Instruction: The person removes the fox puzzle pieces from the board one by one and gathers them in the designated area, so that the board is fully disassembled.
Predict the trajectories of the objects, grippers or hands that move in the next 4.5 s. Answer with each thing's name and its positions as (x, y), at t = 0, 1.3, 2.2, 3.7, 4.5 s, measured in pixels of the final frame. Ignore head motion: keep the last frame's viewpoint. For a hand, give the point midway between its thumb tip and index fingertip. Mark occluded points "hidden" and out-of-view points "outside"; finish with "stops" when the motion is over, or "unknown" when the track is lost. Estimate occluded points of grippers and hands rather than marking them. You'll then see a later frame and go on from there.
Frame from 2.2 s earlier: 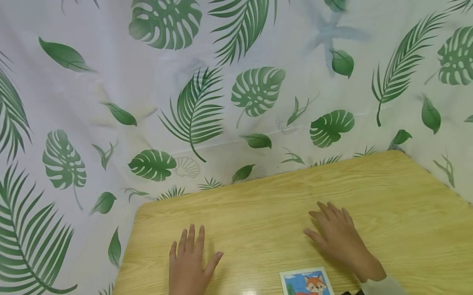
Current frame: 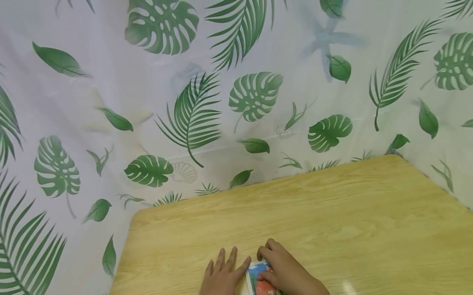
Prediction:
puzzle piece with blue sky and green treetop: (254, 271) (250, 270) (259, 254) (284, 235) (280, 233)
right hand: (262, 259) (253, 264) (259, 241) (276, 229) (261, 261)

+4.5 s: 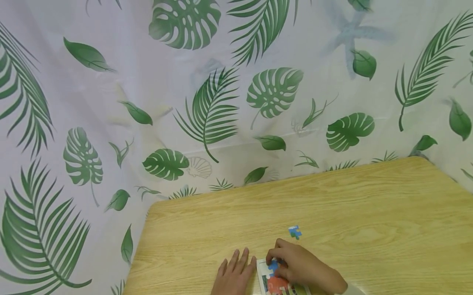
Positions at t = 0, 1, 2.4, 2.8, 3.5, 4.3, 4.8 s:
puzzle piece with blue sky and fox ear: (274, 265) (274, 265) (280, 250) (303, 224) (308, 224) (310, 223) (312, 223)
left hand: (266, 268) (266, 266) (266, 265) (266, 264) (266, 264) (265, 266) (278, 266)
right hand: (274, 259) (273, 260) (280, 239) (303, 217) (309, 214) (312, 214) (296, 236)

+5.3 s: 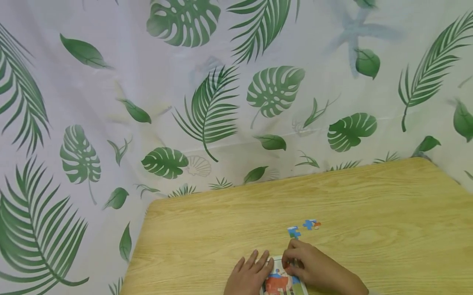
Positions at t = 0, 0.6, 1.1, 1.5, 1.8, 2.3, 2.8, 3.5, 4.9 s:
puzzle piece with fox face and sky: (289, 265) (288, 264) (292, 254) (308, 233) (324, 217) (330, 219) (329, 218) hidden (330, 219)
right hand: (287, 258) (285, 260) (289, 246) (304, 226) (318, 213) (325, 215) (323, 214) (312, 217) (266, 269)

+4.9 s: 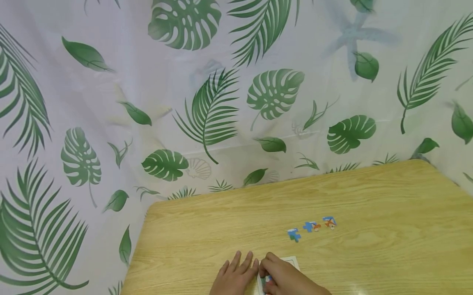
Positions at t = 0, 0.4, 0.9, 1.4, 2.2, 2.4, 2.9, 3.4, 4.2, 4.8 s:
puzzle piece with green tree and orange fox rump: (268, 280) (267, 281) (268, 278) (277, 258) (302, 240) (302, 247) (301, 248) (299, 248) (302, 248) (302, 248)
right hand: (266, 271) (265, 271) (266, 270) (275, 254) (302, 234) (303, 237) (302, 238) (299, 237) (277, 264) (278, 272)

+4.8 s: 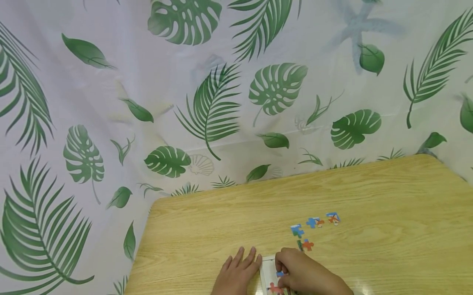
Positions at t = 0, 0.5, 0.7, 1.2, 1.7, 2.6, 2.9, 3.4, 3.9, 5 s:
puzzle piece with orange fox body and blue tab: (282, 277) (281, 275) (281, 275) (284, 269) (302, 245) (322, 242) (321, 241) (322, 243) hidden (322, 242)
right hand: (281, 268) (281, 267) (281, 267) (282, 252) (301, 233) (321, 230) (320, 230) (321, 229) (306, 232) (293, 266)

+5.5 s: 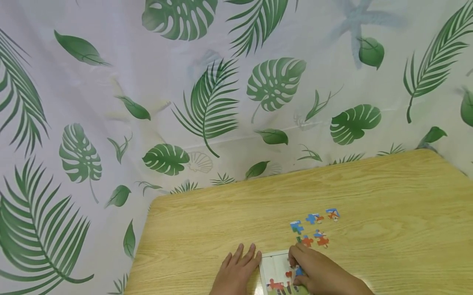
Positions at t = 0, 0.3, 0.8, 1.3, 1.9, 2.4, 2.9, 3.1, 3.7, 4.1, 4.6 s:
puzzle piece with fox chest and blue sky: (296, 273) (296, 272) (296, 273) (295, 265) (340, 230) stops
right hand: (294, 265) (294, 262) (294, 264) (295, 257) (335, 219) (339, 223) (337, 222) (338, 222) (336, 223) (312, 232) (274, 267)

